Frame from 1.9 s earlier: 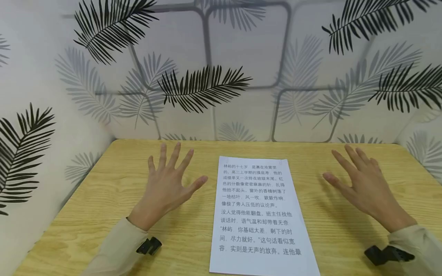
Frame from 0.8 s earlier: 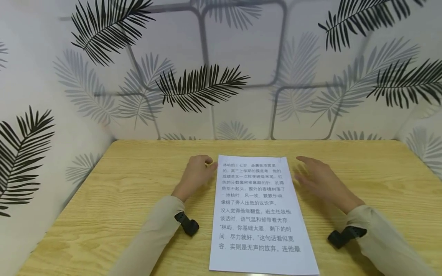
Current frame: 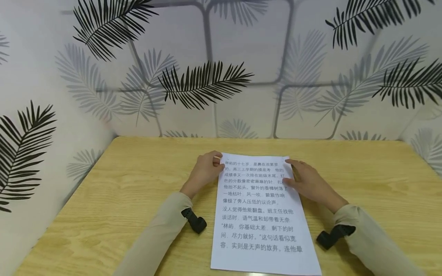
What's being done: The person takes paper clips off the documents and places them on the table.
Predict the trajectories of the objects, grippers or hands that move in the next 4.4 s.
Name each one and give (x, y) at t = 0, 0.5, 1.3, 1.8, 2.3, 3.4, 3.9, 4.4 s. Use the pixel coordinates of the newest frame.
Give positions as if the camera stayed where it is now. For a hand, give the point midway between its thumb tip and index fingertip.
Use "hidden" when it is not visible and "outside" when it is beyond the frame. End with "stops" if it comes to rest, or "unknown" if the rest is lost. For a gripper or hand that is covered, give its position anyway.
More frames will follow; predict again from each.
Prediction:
stack of printed white documents: (260, 209) (259, 209) (265, 204) (259, 200) (265, 200) (264, 203) (268, 203) (262, 205)
small pale paper clip: (284, 159) (279, 159) (304, 138) (300, 132) (301, 126) (310, 134) hidden hidden
left hand: (224, 159) (224, 160) (228, 151) (221, 155) stops
right hand: (280, 167) (281, 165) (298, 147) (298, 144) (294, 133) (303, 133) (306, 130) (304, 136)

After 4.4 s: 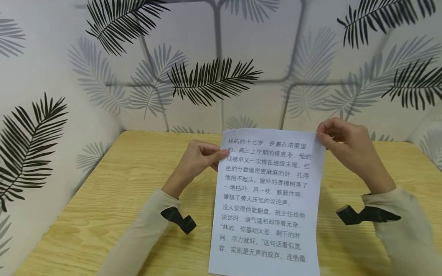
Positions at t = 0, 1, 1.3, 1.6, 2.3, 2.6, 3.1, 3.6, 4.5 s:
small pale paper clip: hidden hidden (318, 127) (316, 125) (321, 125) (325, 126) (328, 128) (330, 133) hidden
right hand: (312, 134) (311, 130) (311, 127) (311, 126) (317, 123) (321, 120) (323, 121) (324, 128) (309, 154)

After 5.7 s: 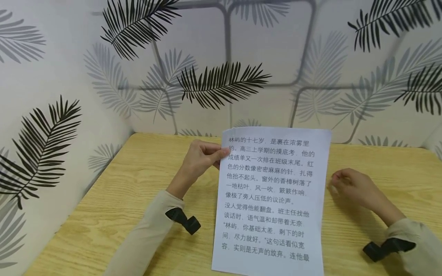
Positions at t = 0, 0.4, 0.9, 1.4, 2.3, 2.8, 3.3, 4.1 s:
right hand: (325, 179) (328, 180) (328, 180) (330, 170) (331, 159) (330, 149) (331, 134) (299, 125)

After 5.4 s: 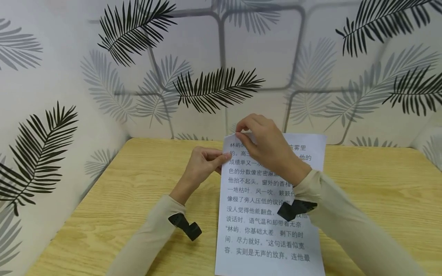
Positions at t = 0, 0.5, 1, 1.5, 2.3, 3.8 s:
stack of printed white documents: (271, 205) (271, 205) (271, 207) (270, 206) (266, 201) (261, 192)
small greenish paper clip: (236, 135) (235, 135) (238, 134) (248, 127) hidden (335, 191)
left hand: (232, 155) (232, 155) (233, 157) (233, 156) (228, 154) (222, 149)
right hand: (236, 134) (236, 134) (239, 134) (249, 126) (293, 119) (325, 190)

